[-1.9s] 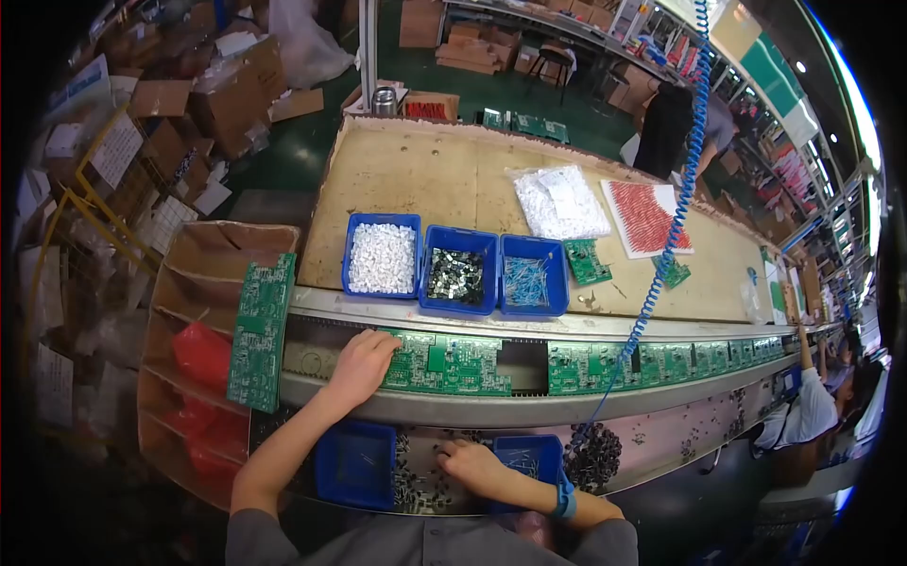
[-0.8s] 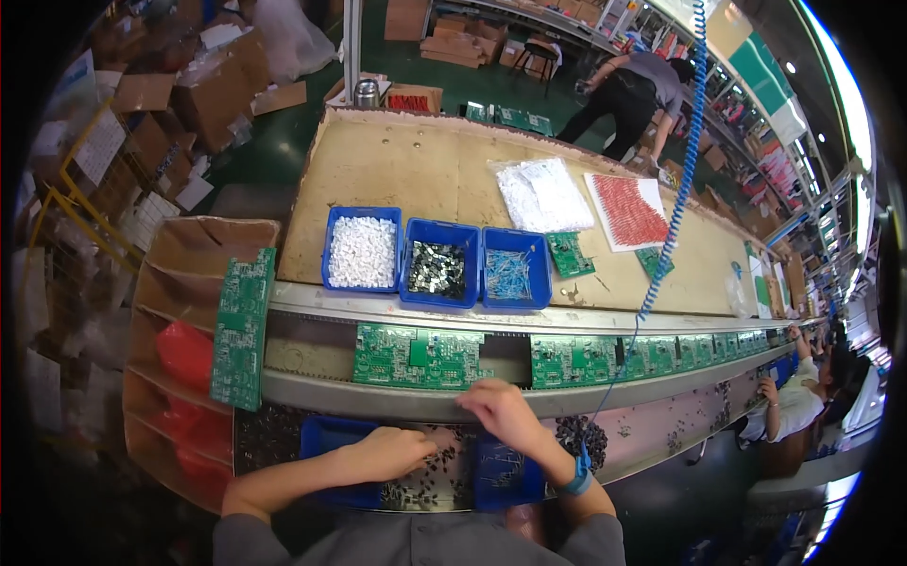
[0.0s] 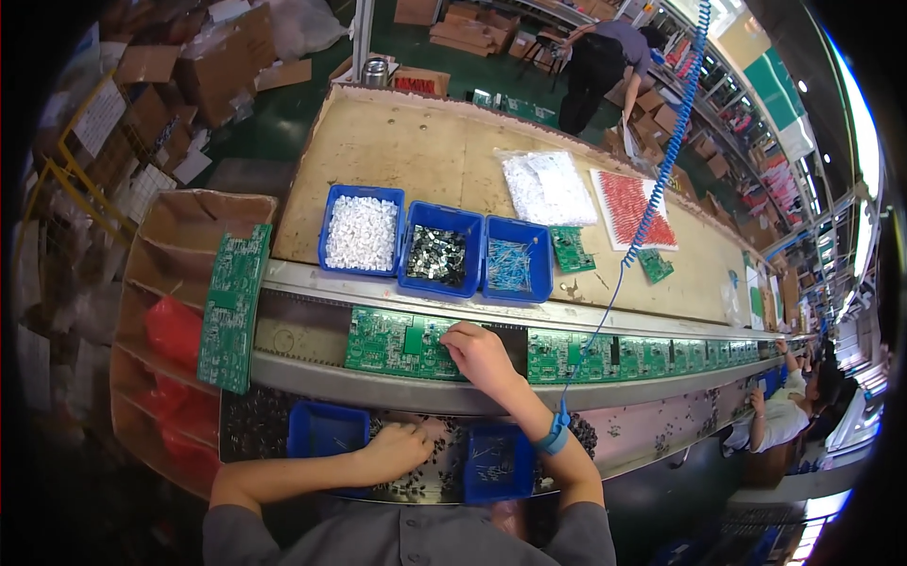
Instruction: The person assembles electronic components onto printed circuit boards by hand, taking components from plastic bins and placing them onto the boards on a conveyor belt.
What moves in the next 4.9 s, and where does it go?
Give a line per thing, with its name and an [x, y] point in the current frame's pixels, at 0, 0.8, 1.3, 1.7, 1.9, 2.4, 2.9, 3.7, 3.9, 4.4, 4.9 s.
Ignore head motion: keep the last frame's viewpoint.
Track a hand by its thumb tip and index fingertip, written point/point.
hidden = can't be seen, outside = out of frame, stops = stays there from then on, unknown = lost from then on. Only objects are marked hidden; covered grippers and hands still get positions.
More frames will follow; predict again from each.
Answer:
left hand: [415, 453]/[418, 446] [416, 468]/[418, 464] [411, 446]/[418, 439] [372, 346]/[375, 341] [372, 338]/[377, 328] [369, 335]/[378, 327] [367, 337]/[376, 327] [407, 405]/[414, 392] [419, 453]/[436, 441] [424, 457]/[423, 450] [423, 455]/[423, 450]
right hand: [450, 345]/[444, 342] [450, 347]/[449, 341] [436, 409]/[434, 401] [433, 450]/[425, 442] [433, 452]/[429, 447] [429, 453]/[429, 451] [427, 452]/[430, 453] [450, 353]/[442, 349] [448, 348]/[441, 344] stops

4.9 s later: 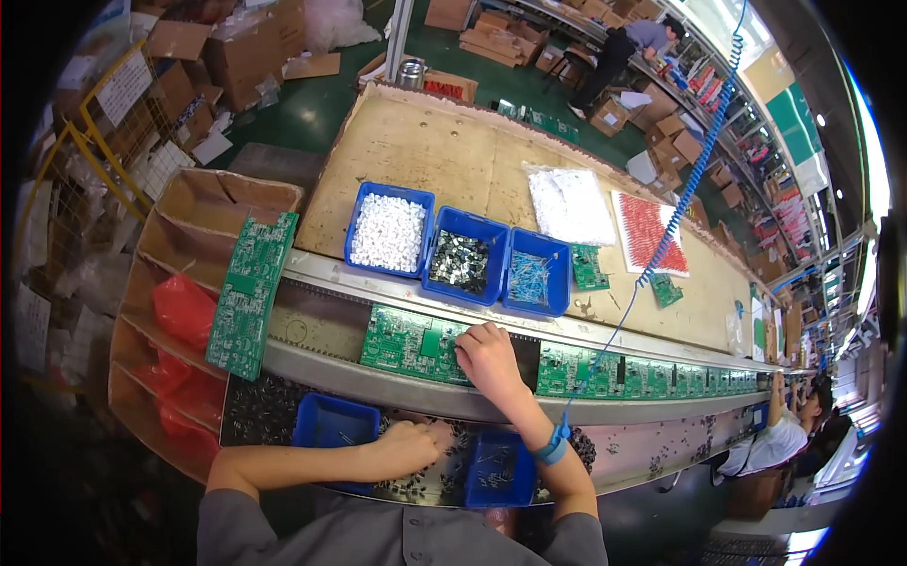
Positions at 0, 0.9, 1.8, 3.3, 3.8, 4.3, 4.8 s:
left hand: [425, 457]/[426, 452] [375, 335]/[377, 327] [375, 332]/[380, 326] [424, 452]/[427, 444] [421, 456]/[423, 451] stops
right hand: [459, 352]/[459, 346] [415, 457]/[410, 451] [418, 457]/[413, 452] [399, 331]/[395, 325] stops

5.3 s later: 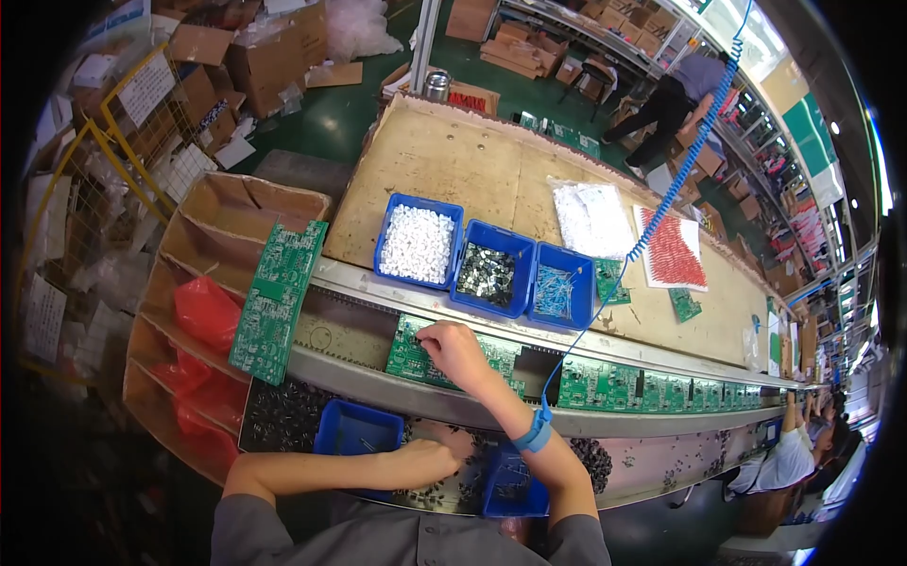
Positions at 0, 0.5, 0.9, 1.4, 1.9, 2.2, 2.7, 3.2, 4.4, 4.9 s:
left hand: [437, 470]/[440, 466] [431, 455]/[437, 447] [424, 385]/[428, 377] [463, 360]/[468, 356] [466, 357]/[470, 355] [464, 357]/[468, 356] [470, 358]/[475, 352] [366, 472]/[374, 453] [400, 432]/[403, 428] [473, 378]/[471, 372]
right hand: [426, 342]/[420, 337] [421, 346]/[419, 337] [443, 450]/[437, 444] [438, 466]/[434, 462] [440, 467]/[437, 461] [445, 470]/[438, 463] [497, 383]/[496, 377] [493, 362]/[491, 356] [505, 487]/[505, 486] [505, 486]/[503, 484]

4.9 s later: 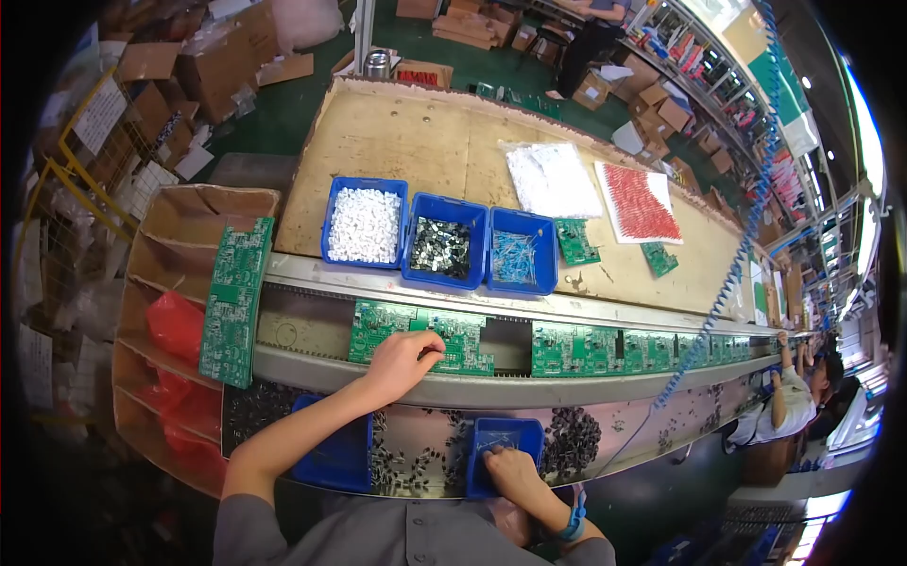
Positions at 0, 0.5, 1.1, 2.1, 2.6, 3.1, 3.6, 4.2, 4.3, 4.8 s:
left hand: [440, 357]/[438, 350] [445, 355]/[443, 351] [448, 363]/[446, 360] [360, 442]/[347, 424] [351, 437]/[346, 434] [350, 437]/[353, 429] [347, 414]/[348, 404] [361, 349]/[359, 344] [364, 348]/[362, 343] [370, 346]/[368, 344]
right hand: [492, 464]/[490, 462] [491, 462]/[494, 456] [494, 451]/[485, 440] [462, 354]/[459, 347] [461, 359]/[457, 355] [459, 360]/[455, 355] [467, 365]/[463, 356] [491, 463]/[492, 463] [493, 463]/[493, 463] [505, 462]/[504, 461]

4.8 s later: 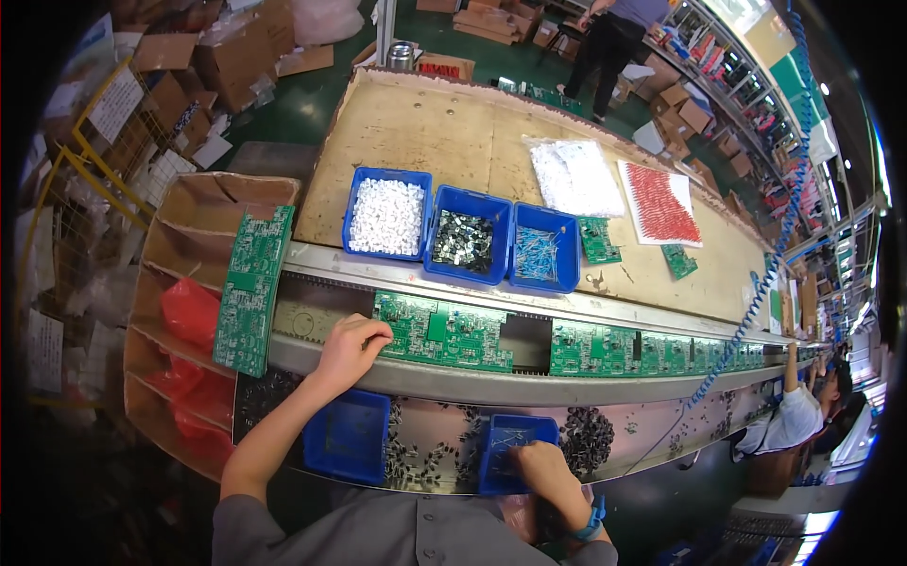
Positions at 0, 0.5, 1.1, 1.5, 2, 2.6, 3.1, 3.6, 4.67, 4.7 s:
left hand: [388, 338]/[386, 336] [388, 341]/[387, 339] [334, 385]/[329, 375] [300, 430]/[294, 404] [298, 427]/[295, 414] [292, 426]/[293, 415] [285, 424]/[288, 409] [291, 401]/[292, 399] [415, 347]/[418, 341] [415, 347]/[418, 342]
right hand: [517, 459]/[516, 458] [519, 424]/[512, 419] [410, 345]/[402, 338] [401, 338]/[396, 331] [406, 343]/[402, 339] [406, 348]/[398, 339] [600, 403]/[603, 392] [572, 439]/[585, 425] [582, 439]/[586, 426] [581, 439]/[586, 427]

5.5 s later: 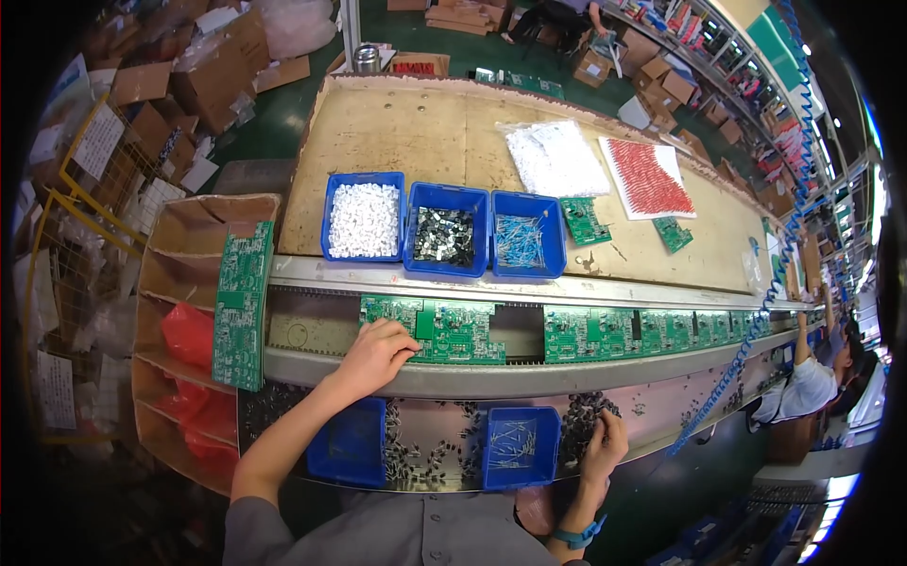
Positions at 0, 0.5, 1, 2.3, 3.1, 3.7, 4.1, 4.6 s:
green circuit board: [429, 330] [429, 330] [429, 330] [429, 330] [439, 329] [495, 333] [580, 334] [630, 331]
green circuit board: [242, 306] [242, 306] [242, 306] [244, 304] [244, 300] [339, 317] [399, 333] [414, 329]
left hand: [410, 354]/[412, 350] [368, 349]/[368, 324] [249, 331]/[222, 302] [260, 333]/[225, 304] [263, 331]/[229, 301] [312, 378]/[311, 328] [368, 370]/[387, 329] [384, 362]/[410, 327]
right hand: [600, 421]/[602, 411] [517, 361]/[511, 353] [496, 350]/[492, 345] [493, 356]/[486, 351] [358, 381]/[362, 346] [430, 372]/[428, 347] [529, 362]/[527, 350] [592, 356]/[589, 347]

